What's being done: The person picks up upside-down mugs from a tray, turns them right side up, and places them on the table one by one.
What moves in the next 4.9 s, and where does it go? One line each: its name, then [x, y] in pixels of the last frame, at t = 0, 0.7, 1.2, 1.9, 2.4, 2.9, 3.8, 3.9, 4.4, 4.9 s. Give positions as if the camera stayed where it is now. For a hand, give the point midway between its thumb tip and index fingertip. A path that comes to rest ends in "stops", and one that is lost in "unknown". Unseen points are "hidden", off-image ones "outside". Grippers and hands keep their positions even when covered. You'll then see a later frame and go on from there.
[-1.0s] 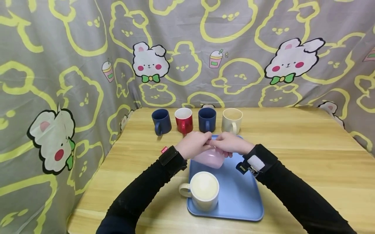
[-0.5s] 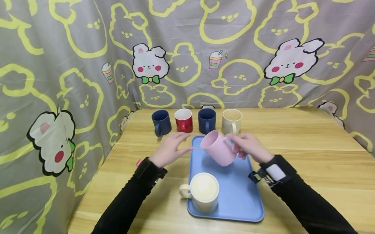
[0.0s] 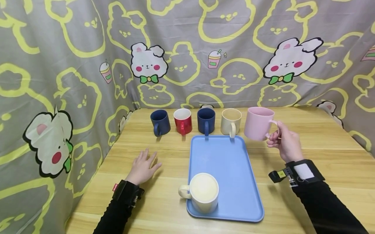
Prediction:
large cream mug: [204, 192] [204, 192] [204, 192] [204, 192] [204, 192] [203, 192] [213, 184] [212, 182] [219, 181] [218, 185]
right hand: [280, 130] [265, 128] [265, 132] [280, 140] [268, 162] [269, 159] [272, 152] [265, 151] [224, 170] [230, 172]

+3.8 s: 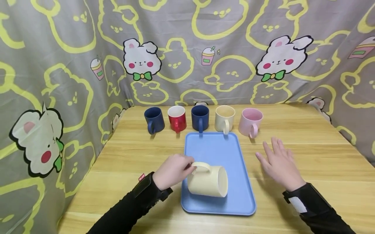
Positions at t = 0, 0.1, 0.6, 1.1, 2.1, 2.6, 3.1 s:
large cream mug: [207, 181] [206, 178] [213, 177] [212, 181] [285, 132] [280, 125] [279, 123]
left hand: [198, 170] [203, 168] [222, 165] [220, 168] [149, 163] stops
right hand: [264, 148] [257, 147] [218, 166] [223, 168] [305, 136] [292, 130] [289, 131]

